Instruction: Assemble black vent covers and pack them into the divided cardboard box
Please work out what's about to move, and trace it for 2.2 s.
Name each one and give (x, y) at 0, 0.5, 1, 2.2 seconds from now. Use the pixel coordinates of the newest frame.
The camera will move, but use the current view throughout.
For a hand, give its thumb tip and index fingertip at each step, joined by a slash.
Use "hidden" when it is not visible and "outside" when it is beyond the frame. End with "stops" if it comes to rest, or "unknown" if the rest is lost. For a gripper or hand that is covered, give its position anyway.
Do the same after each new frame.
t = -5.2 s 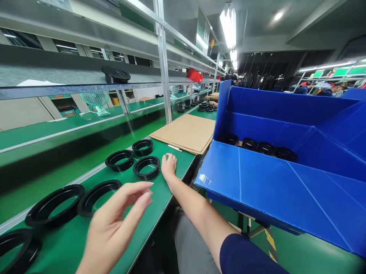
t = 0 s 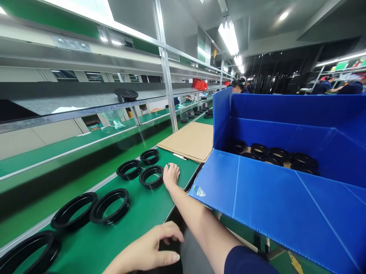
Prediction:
left hand: (180, 265)/(185, 247) (173, 272)/(179, 254) outside/(179, 255) (171, 257)/(177, 252)

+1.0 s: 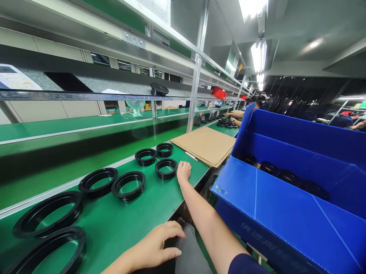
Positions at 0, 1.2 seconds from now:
left hand: (184, 257)/(187, 243) (181, 243)/(184, 241)

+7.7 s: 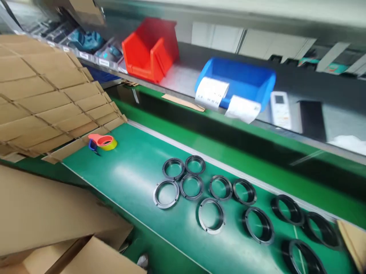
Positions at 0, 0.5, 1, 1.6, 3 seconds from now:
white label sheet: (242, 110) (242, 110) (242, 110) (242, 110) (233, 117)

